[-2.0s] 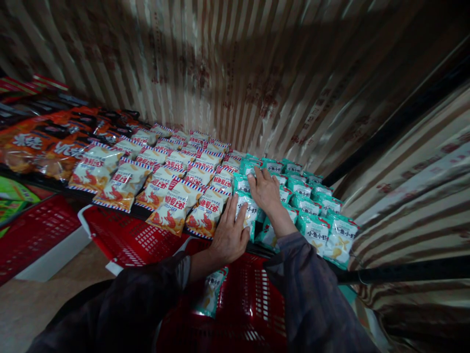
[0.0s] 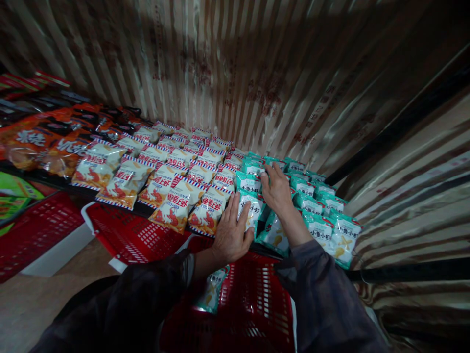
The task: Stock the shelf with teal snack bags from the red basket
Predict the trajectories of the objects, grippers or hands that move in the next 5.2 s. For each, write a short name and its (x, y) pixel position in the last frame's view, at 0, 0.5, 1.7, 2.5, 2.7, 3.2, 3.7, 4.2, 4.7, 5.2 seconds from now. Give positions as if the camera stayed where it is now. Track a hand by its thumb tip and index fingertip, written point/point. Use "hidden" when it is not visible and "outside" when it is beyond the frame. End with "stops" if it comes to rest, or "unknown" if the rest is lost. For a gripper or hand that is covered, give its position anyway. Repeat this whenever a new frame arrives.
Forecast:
left hand: (249, 228)/(251, 202) (252, 231)/(253, 205) (255, 234)/(263, 216) (266, 246)/(279, 235) (265, 248)/(279, 237) (267, 251)/(280, 239) (270, 253)/(285, 237) (269, 254)/(286, 236) (267, 253)/(283, 234) (263, 254)/(283, 243)
right hand: (263, 173)/(263, 164) (282, 216)/(280, 198) (284, 251)/(292, 235) (295, 253)/(296, 241) (292, 252)/(293, 240) (296, 254)/(298, 240) (289, 246)/(292, 230) (289, 243)/(290, 226) (300, 248)/(302, 232) (298, 246)/(318, 235)

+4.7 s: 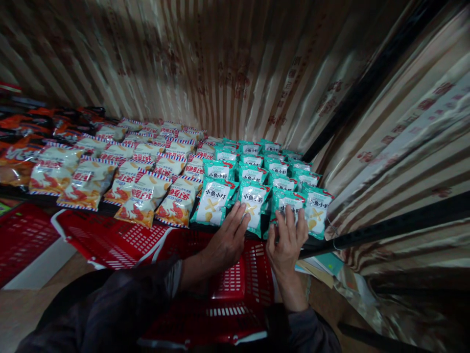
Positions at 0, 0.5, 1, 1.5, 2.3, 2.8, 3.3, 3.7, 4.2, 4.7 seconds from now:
left hand: (240, 236)/(253, 216) (238, 238)/(256, 225) (239, 239)/(255, 225) (239, 237)/(255, 227) (242, 237)/(254, 226) (242, 238)/(256, 227) (240, 240)/(255, 229) stops
right hand: (272, 227)/(272, 211) (271, 225)/(288, 212) (274, 220)/(287, 205) (272, 220)/(287, 206) (269, 220)/(289, 205) (266, 222)/(289, 206) (272, 224)/(294, 209) (304, 222)/(329, 211) (300, 218)/(327, 209) (304, 218)/(333, 210)

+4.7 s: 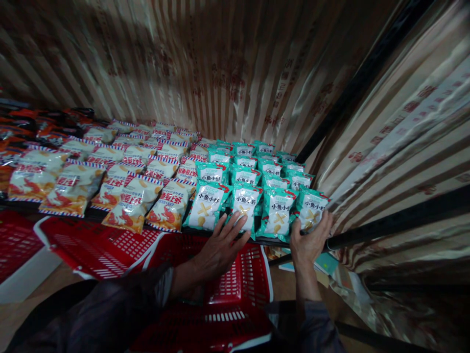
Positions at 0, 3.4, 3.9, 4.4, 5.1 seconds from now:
teal snack bag: hidden (202, 281) (199, 284) (196, 288) (195, 285)
right hand: (297, 219)/(326, 211) (194, 287)/(198, 274) unknown

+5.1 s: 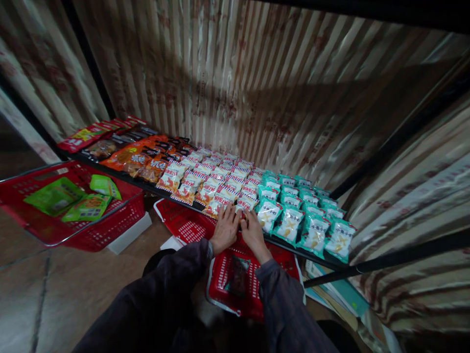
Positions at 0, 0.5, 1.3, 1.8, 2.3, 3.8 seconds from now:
left hand: (236, 224)/(240, 211) (237, 220)/(241, 210) (245, 223)/(248, 208) (244, 221)/(244, 204) (244, 218)/(249, 205) (246, 210)/(248, 195)
right hand: (243, 220)/(241, 210) (243, 218)/(240, 209) (241, 209)/(242, 202) (242, 207)/(244, 201) (255, 215)/(257, 202) (262, 218)/(271, 205)

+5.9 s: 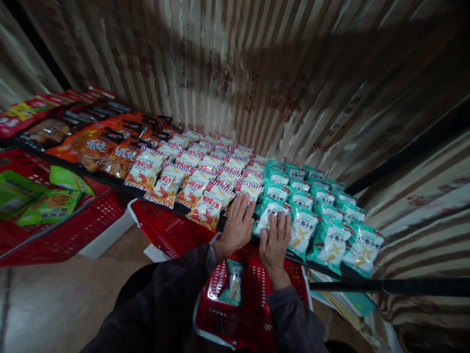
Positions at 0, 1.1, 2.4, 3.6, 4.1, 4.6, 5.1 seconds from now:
left hand: (250, 219)/(256, 201) (219, 221)/(215, 203) (227, 206)/(223, 189) (220, 207)/(217, 190) (222, 211)/(217, 191) stops

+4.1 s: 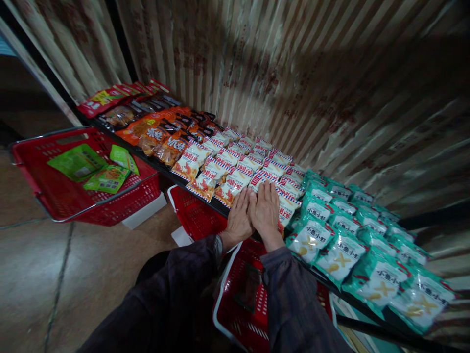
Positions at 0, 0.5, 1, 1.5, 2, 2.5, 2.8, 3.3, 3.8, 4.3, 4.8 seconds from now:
left hand: (255, 214)/(255, 193) (259, 214)/(259, 195) (257, 215)/(257, 196) (220, 182)/(210, 166) (215, 181)/(205, 165) (220, 174)/(208, 160) (221, 174)/(209, 159) (218, 173)/(207, 158) (219, 177)/(210, 162) (253, 209)/(255, 191) (242, 203)/(240, 186)
right hand: (253, 194)/(260, 183) (277, 234)/(288, 215) (270, 246)/(279, 227) (256, 240)/(263, 221) unknown

